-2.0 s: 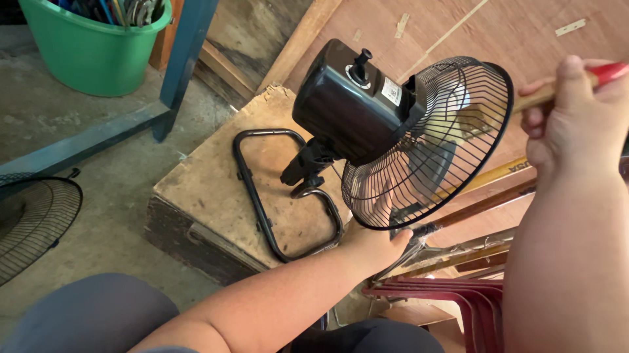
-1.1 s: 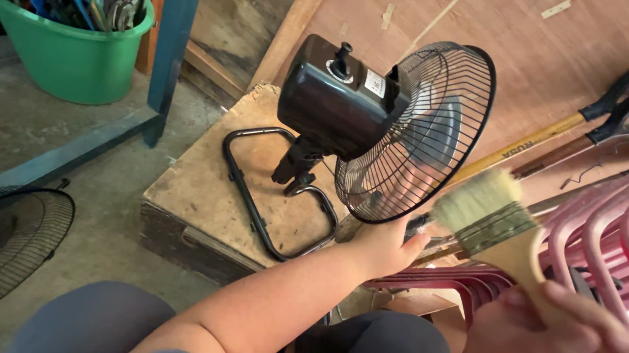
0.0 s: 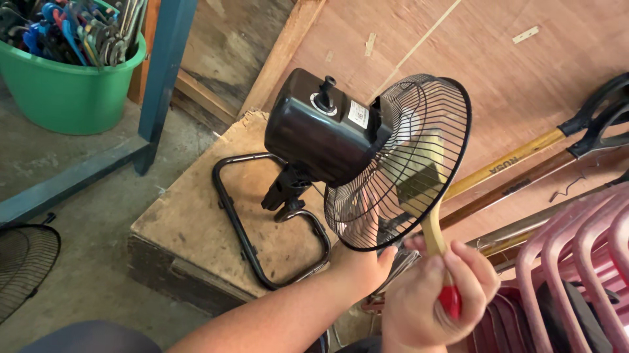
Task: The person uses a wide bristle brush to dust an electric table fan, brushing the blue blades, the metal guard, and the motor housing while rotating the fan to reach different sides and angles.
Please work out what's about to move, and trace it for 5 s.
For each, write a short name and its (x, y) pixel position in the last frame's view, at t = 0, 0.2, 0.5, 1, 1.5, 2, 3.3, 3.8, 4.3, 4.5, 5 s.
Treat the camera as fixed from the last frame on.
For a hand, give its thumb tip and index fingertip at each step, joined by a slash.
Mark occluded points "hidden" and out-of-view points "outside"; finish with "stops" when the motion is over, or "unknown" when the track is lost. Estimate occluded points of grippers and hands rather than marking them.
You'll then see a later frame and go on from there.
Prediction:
wide bristle brush with red-tipped handle: (429, 211) (422, 213) (414, 195) (409, 206) (405, 212) (401, 225) (455, 229) (493, 143) (465, 163) (488, 166) (442, 135)
left hand: (393, 252)/(372, 199) (393, 251)/(372, 197) (393, 254)/(369, 199) (389, 254)/(367, 202) (390, 251)/(372, 199) (390, 250)/(373, 198) (395, 265)/(386, 220) (399, 270)/(373, 211) (392, 246)/(373, 209) (392, 239)/(371, 205) (393, 226)/(382, 200)
right hand: (434, 258)/(448, 262) (425, 255)/(436, 256) (414, 234)/(423, 234) (411, 244)/(423, 245) (407, 251)/(414, 251) (399, 266)/(406, 267) (467, 283)/(476, 289) (546, 157)/(556, 159) (513, 176)/(524, 177) (550, 182)/(558, 180) (461, 134)/(476, 136)

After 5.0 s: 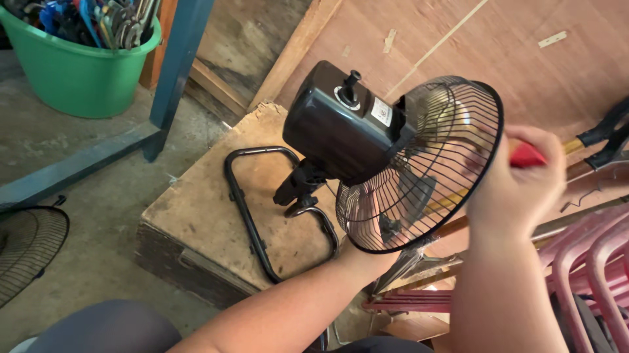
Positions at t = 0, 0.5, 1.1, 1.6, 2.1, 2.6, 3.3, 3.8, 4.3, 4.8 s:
wide bristle brush with red-tipped handle: (474, 132) (475, 159) (462, 186) (495, 174) (475, 154) (479, 165) (479, 163) (495, 176) (489, 183) (514, 221)
left hand: (414, 224)/(402, 197) (419, 232)/(408, 195) (404, 217)/(405, 192) (404, 214)/(404, 192) (403, 214)/(404, 193) (401, 214)/(403, 194) (401, 212)/(404, 195) (400, 211)/(404, 195) (397, 211)/(402, 197) (393, 211)/(398, 199)
right hand: (495, 132)/(511, 135) (526, 169)/(541, 173) (491, 207)/(504, 218) (521, 215)/(534, 223) (522, 168)/(532, 173) (525, 163)/(542, 168) (524, 180)/(536, 184) (517, 206)/(523, 216) (516, 219)/(531, 221) (554, 272)/(573, 286)

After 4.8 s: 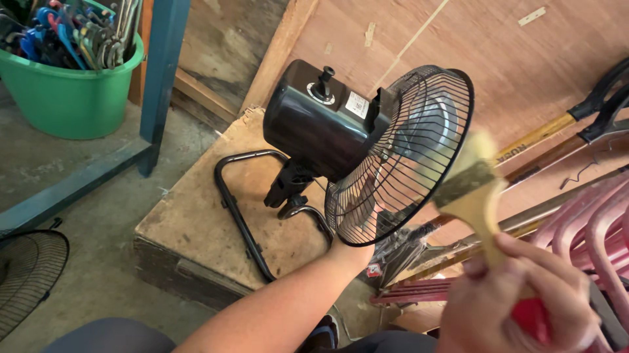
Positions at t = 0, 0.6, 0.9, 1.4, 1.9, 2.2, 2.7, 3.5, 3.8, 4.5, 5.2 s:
wide bristle brush with red-tipped handle: (479, 206) (440, 178) (436, 164) (435, 158) (428, 172) (462, 176) (459, 186) (455, 164) (450, 157) (438, 176) (514, 215)
left hand: (378, 205)/(383, 192) (375, 200)/(384, 189) (374, 206)/(381, 199) (375, 207)/(380, 202) (373, 209)/(380, 201) (373, 208)/(379, 198) (373, 208)/(381, 204) (381, 204)/(379, 181) (380, 202)/(378, 183) (383, 204)/(378, 185) (384, 219)/(375, 199)
right hand: (517, 251)/(532, 263) (465, 199)/(470, 202) (456, 187)/(462, 191) (457, 179)/(461, 182) (450, 193)/(457, 195) (477, 211)/(487, 218) (476, 220)/(494, 224) (466, 197)/(476, 198) (472, 178)/(484, 181) (463, 207)/(468, 208) (547, 277)/(544, 261)

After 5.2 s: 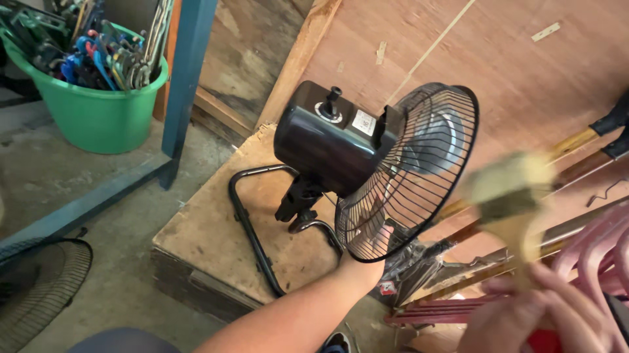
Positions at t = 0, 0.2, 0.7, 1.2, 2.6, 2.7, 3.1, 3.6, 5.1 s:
black table fan with blue blades: (354, 176) (351, 175) (351, 175) (367, 178) (342, 177) (344, 177) (348, 178) stops
wide bristle brush with red-tipped handle: (518, 230) (541, 242) (526, 265) (519, 267) (494, 250) (498, 254) (501, 240) (466, 216) (419, 227)
left hand: (393, 234)/(384, 214) (413, 292)/(403, 262) (447, 251)/(423, 173) (398, 222)/(412, 161) (409, 272)/(404, 219) (404, 270)/(399, 221) (420, 294)/(431, 263) (408, 294)/(411, 251) (418, 271)/(390, 217)
right hand: (553, 294)/(552, 277) (577, 308)/(548, 283) (550, 308)/(570, 314) (540, 299)/(552, 302) (535, 290)/(549, 294) (539, 288)/(555, 295) (566, 295)/(540, 278) (511, 255)/(533, 266) (451, 258)/(454, 270)

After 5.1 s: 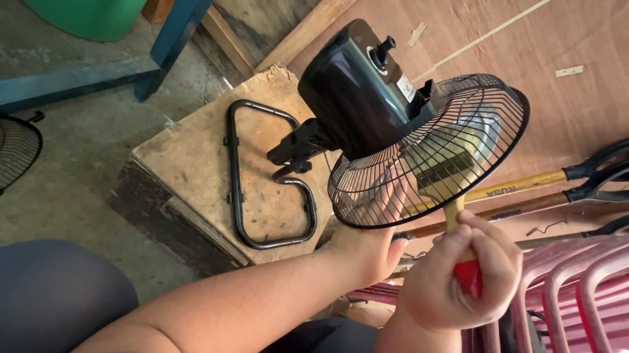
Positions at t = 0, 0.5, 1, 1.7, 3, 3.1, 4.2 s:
wide bristle brush with red-tipped handle: (452, 191) (452, 192) (452, 193) (460, 191) (475, 170) (480, 164) (500, 230)
left hand: (404, 245)/(399, 186) (401, 235)/(383, 186) (406, 235)/(379, 182) (370, 201)/(382, 200) (370, 207)/(378, 215) (369, 207)/(377, 213) (361, 204)/(369, 213)
right hand: (473, 228)/(477, 238) (459, 226)/(469, 234) (467, 227)/(477, 235) (472, 224)/(483, 234) (488, 199)/(502, 202) (490, 199)/(506, 199) (503, 287)/(513, 287)

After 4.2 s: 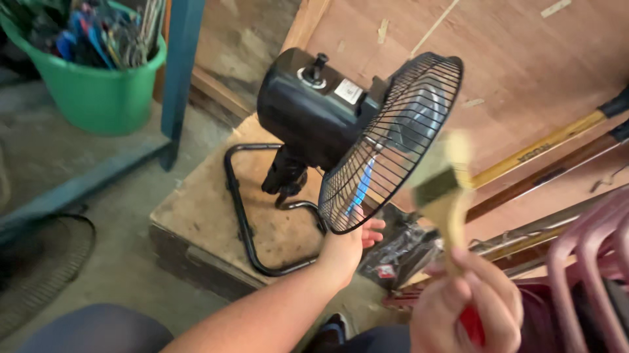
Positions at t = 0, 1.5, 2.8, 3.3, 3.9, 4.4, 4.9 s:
black table fan with blue blades: (342, 150) (379, 137) (366, 141) (363, 135) (366, 139) stops
wide bristle brush with red-tipped handle: (450, 214) (515, 195) (478, 150) (502, 149) (511, 144) (465, 150) (458, 158)
left hand: (358, 209)/(372, 215) (340, 125)/(323, 81) (294, 163)/(285, 94) (292, 156)/(278, 95) (293, 162)/(281, 98) (297, 162)/(284, 99) (315, 173)/(285, 104)
right hand: (464, 276)/(479, 273) (529, 221)/(545, 225) (462, 183)/(481, 186) (488, 179)/(507, 183) (482, 192)/(503, 187) (471, 184)/(483, 178) (474, 179)/(484, 175)

